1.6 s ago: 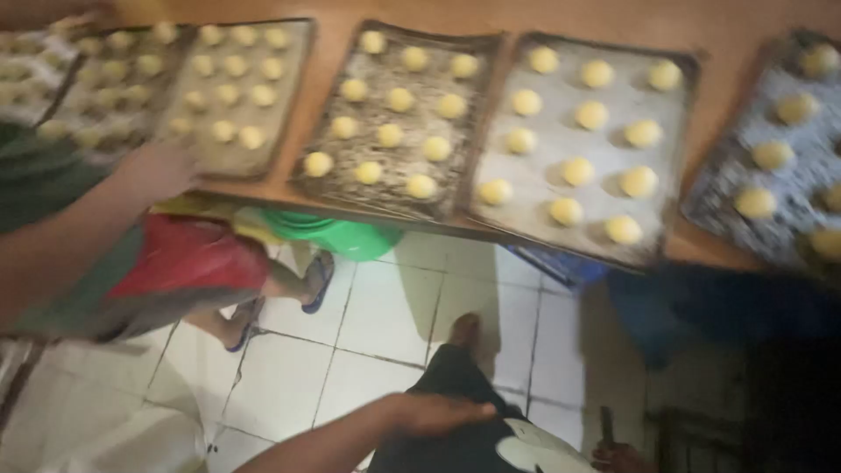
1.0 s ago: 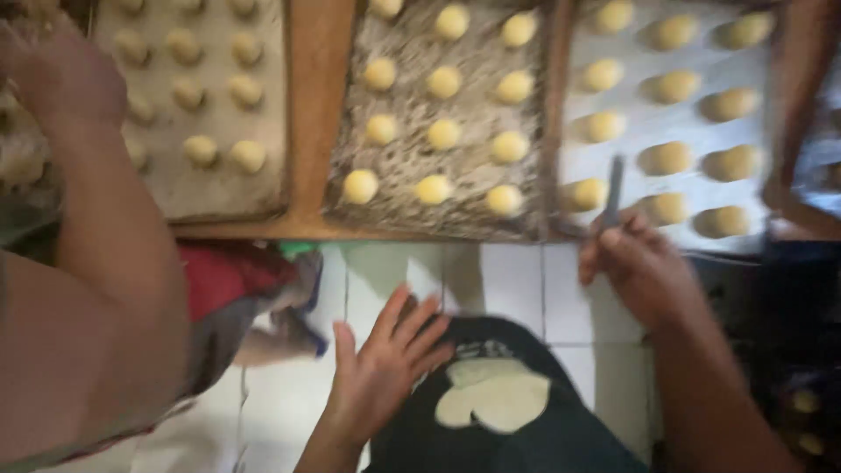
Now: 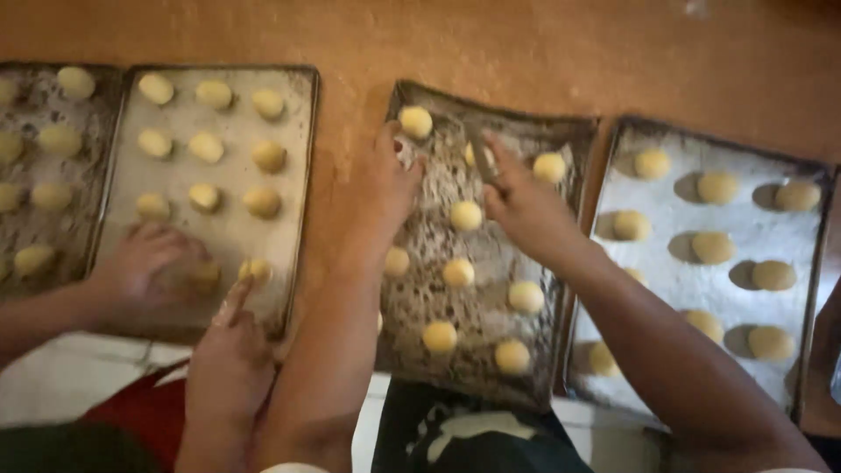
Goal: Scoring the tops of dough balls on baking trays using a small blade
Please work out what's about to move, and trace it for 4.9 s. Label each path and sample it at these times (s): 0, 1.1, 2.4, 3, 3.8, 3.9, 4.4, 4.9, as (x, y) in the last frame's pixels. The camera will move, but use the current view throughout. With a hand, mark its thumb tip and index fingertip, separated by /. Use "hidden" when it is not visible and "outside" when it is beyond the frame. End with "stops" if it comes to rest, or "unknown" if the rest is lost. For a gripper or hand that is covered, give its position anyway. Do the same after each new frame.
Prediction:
small metal blade: (482, 158) (424, 138) hidden (487, 150) (471, 132) (468, 129) (515, 144) (567, 161)
left hand: (424, 160)/(395, 123) (408, 127)/(397, 107) (398, 130)/(404, 135) (472, 171)/(454, 142) (468, 152)/(454, 141) (465, 154)/(454, 142) (468, 149)/(454, 134) (505, 163)/(497, 139)
right hand: (487, 196)/(484, 134) (442, 165)/(427, 125) (446, 134)/(427, 120) (500, 184)/(492, 138) (499, 178)/(480, 131) (499, 180)/(479, 133) (496, 167)/(474, 123) (580, 194)/(575, 147)

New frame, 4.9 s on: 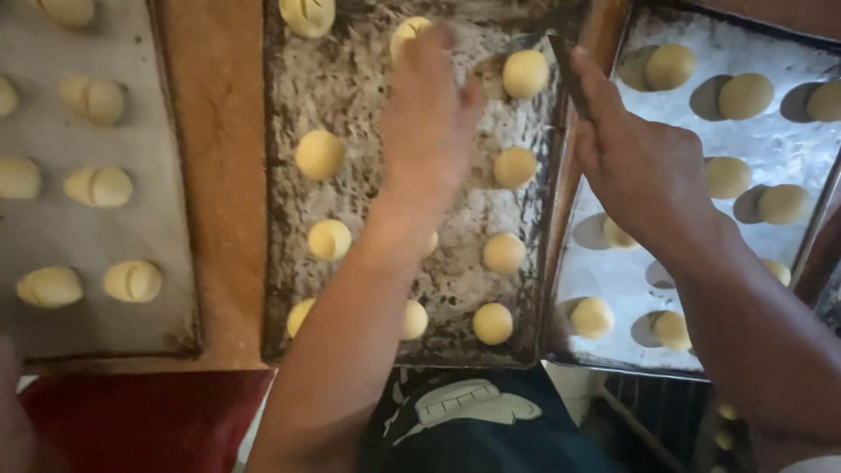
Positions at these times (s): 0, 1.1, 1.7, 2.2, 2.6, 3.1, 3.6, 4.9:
small metal blade: (568, 74) (526, 41) (522, 34) (537, 98) (313, 164) (334, 168) (331, 158) (406, 163)
left hand: (472, 81)/(457, 42) (520, 78)/(501, 64) (511, 73)/(497, 53) (463, 123)/(443, 72) (324, 180)/(287, 169) (305, 168)/(285, 132) (306, 147)/(293, 131) (413, 185)/(389, 171)
right hand: (585, 128)/(579, 48) (569, 120)/(540, 48) (563, 97)/(535, 32) (560, 162)/(542, 73) (386, 215)/(330, 159) (405, 231)/(349, 161) (403, 214)/(349, 155) (455, 226)/(423, 159)

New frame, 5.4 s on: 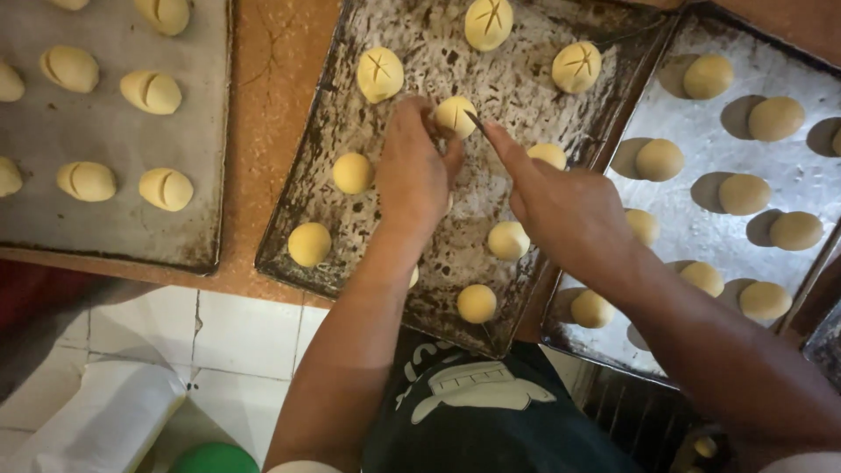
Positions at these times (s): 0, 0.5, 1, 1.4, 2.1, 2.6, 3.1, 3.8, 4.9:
small metal blade: (477, 124) (492, 137) (458, 96) (574, 163) (572, 180) (556, 163) (543, 128) (388, 190) (318, 159)
left hand: (456, 138)/(436, 110) (448, 121)/(441, 93) (458, 121)/(436, 103) (513, 168)/(496, 138) (540, 170)/(523, 137) (539, 164)/(521, 138) (531, 162)/(514, 139) (363, 208)/(323, 182) (351, 184)/(326, 175)
right hand: (523, 193)/(494, 124) (540, 197)/(504, 135) (496, 155)/(473, 95) (590, 217)/(588, 146) (608, 254)/(585, 187) (595, 237)/(566, 168) (580, 196)/(558, 133) (437, 255)/(403, 191) (373, 222)/(337, 166)

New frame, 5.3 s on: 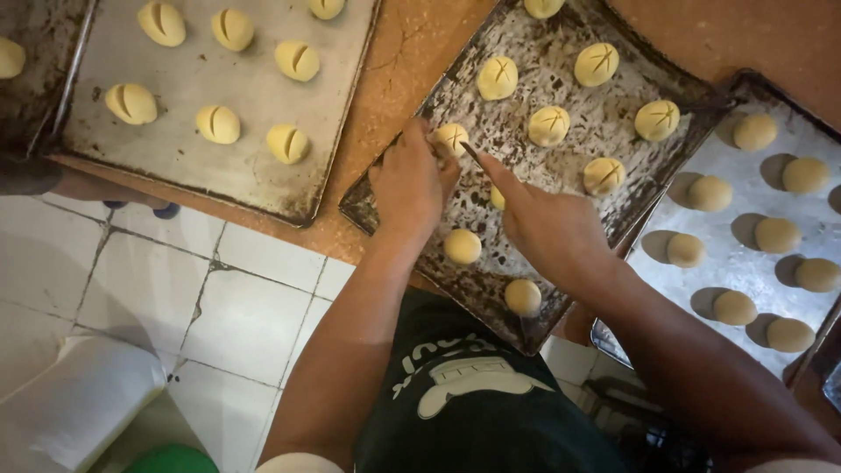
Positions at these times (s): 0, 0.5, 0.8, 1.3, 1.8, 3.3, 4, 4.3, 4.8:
small metal blade: (472, 154) (480, 154) (547, 188) (528, 196) (517, 173) (588, 249) (584, 240) (609, 280) (582, 230)
left hand: (454, 162)/(430, 136) (449, 151)/(433, 142) (493, 204)/(479, 167) (515, 208)/(498, 189) (514, 204)/(492, 183) (564, 272)/(540, 248) (565, 263)/(547, 246) (560, 248)/(558, 227) (559, 249)/(546, 233)
right hand: (511, 210)/(485, 160) (520, 211)/(492, 158) (566, 254)/(552, 192) (557, 271)/(538, 211) (547, 236)/(528, 181) (619, 313)/(599, 251) (614, 299)/(594, 242) (646, 334)/(617, 275) (615, 293)/(593, 240)

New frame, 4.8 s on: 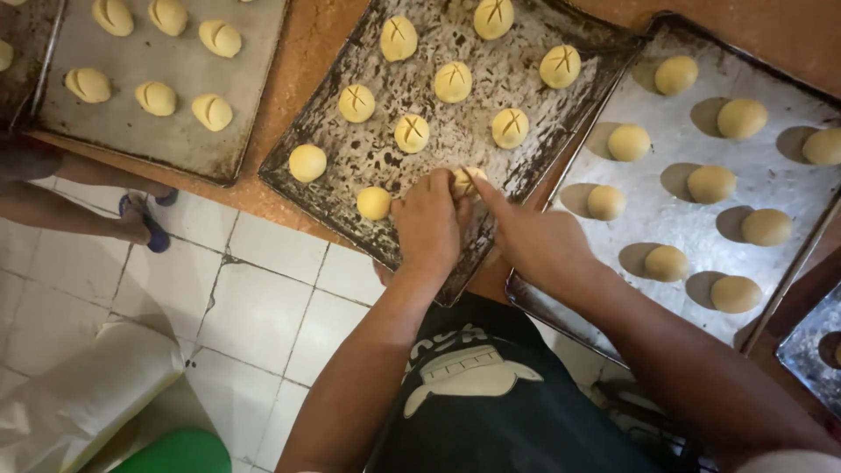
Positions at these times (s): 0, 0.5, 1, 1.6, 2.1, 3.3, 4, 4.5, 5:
small metal blade: (469, 177) (369, 190) (269, 165) (281, 156) (293, 153) (345, 197) (350, 205) (362, 209) (324, 172)
left hand: (469, 206)/(451, 190) (321, 194)/(280, 167) (315, 182)/(289, 171) (314, 172)/(291, 161) (307, 166)/(284, 149) (366, 230)/(335, 198) (363, 217)/(338, 193) (343, 199)/(332, 182) (354, 203)/(328, 191)
right hand: (505, 239)/(484, 188) (409, 253)/(380, 192) (309, 214)/(281, 164) (329, 203)/(289, 159) (342, 199)/(307, 153) (374, 246)/(357, 195) (375, 261)/(362, 207) (394, 259)/(372, 210) (371, 215)/(339, 172)

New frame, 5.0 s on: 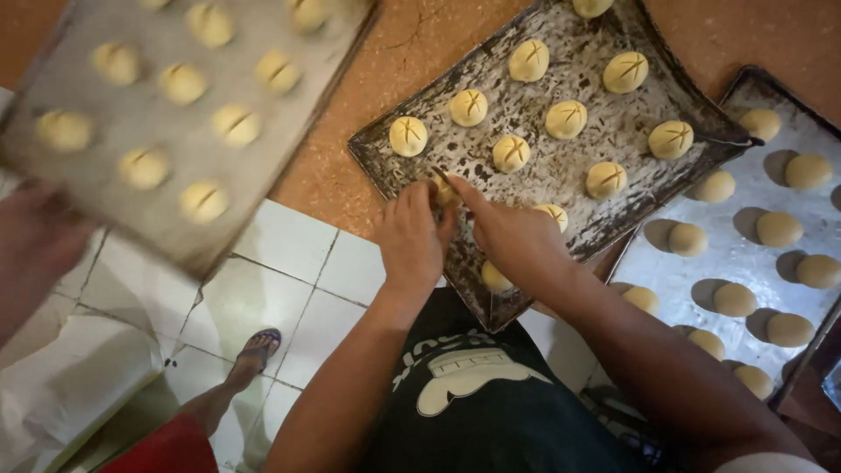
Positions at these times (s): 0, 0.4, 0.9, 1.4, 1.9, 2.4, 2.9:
small metal blade: (443, 177) (513, 232) (501, 277) (515, 295) (520, 307) (500, 263) (580, 422)
dark stained baking tray: (545, 138) (545, 138) (545, 138) (545, 138) (545, 138) (547, 144) (557, 155)
left hand: (449, 209)/(430, 194) (453, 220)/(434, 201) (488, 298)/(475, 268) (490, 283)/(477, 254) (479, 270)/(481, 251) (482, 276)/(468, 254) (440, 281)/(448, 284)
right hand: (483, 230)/(458, 180) (540, 290)/(522, 236) (521, 329)/(500, 278) (534, 350)/(520, 308) (544, 358)/(530, 312) (524, 315)/(511, 276) (600, 453)/(569, 404)

